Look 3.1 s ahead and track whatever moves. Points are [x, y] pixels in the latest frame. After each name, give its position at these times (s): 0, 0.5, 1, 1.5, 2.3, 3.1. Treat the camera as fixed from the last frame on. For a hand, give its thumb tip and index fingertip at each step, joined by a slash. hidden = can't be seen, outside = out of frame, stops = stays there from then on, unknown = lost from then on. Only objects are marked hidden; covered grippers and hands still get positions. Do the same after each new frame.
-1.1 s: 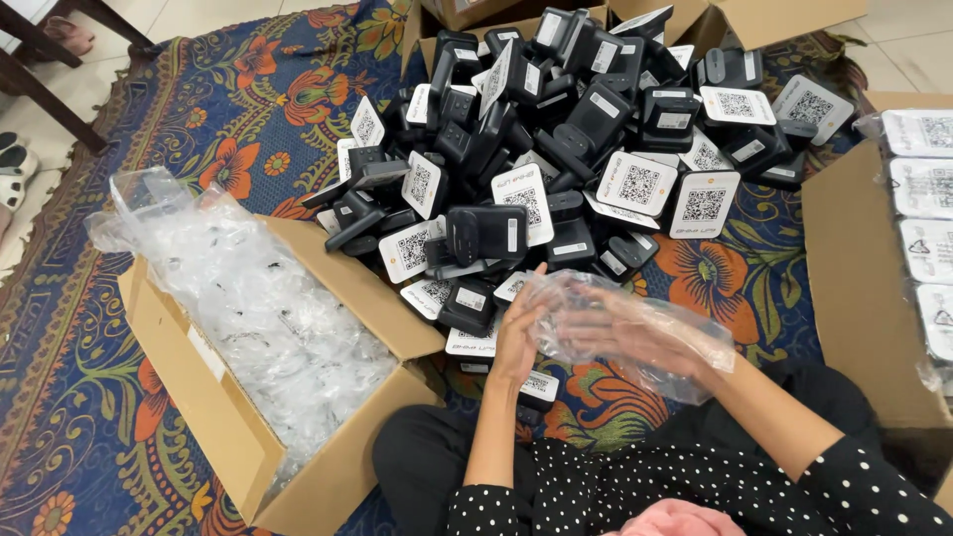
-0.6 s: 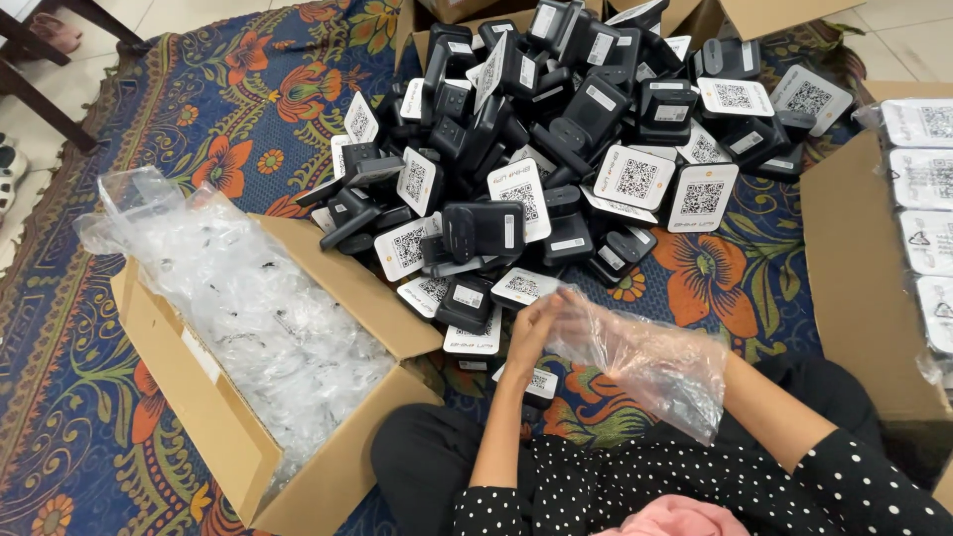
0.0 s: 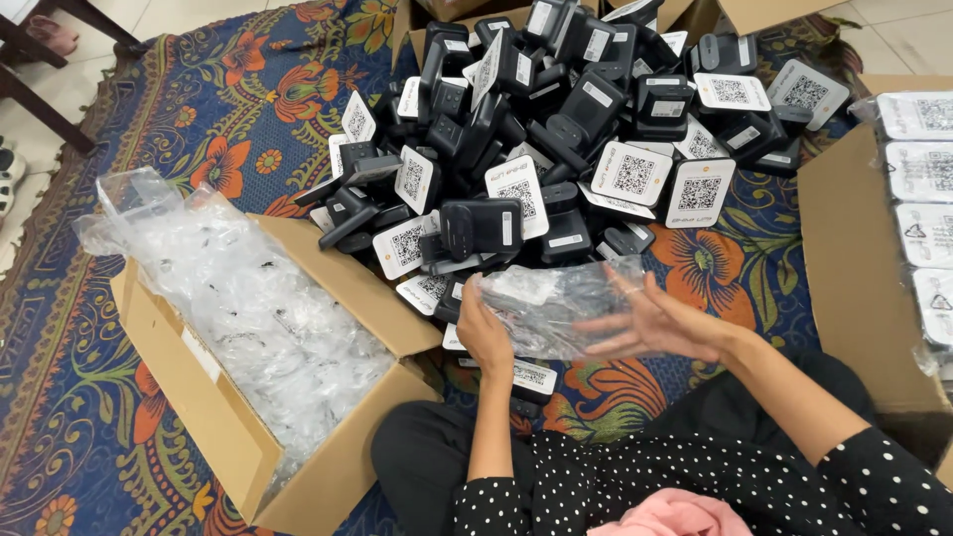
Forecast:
clear plastic bag: [558, 310] [539, 307] [460, 268] [443, 273] [499, 297] [589, 294]
black QR payment speaker with white stickers: [481, 226] [481, 226] [481, 226] [467, 220] [645, 281] [708, 335]
left hand: [478, 296]/[478, 276] [453, 297]/[446, 277] [386, 281]/[359, 274] [534, 274]/[507, 251] [555, 327]/[567, 303] [638, 320]/[689, 266]
right hand: [649, 276]/[600, 264] [623, 305]/[622, 253] [548, 251]/[546, 233] [511, 229]/[498, 195] [684, 292]/[671, 291] [709, 354]/[703, 346]

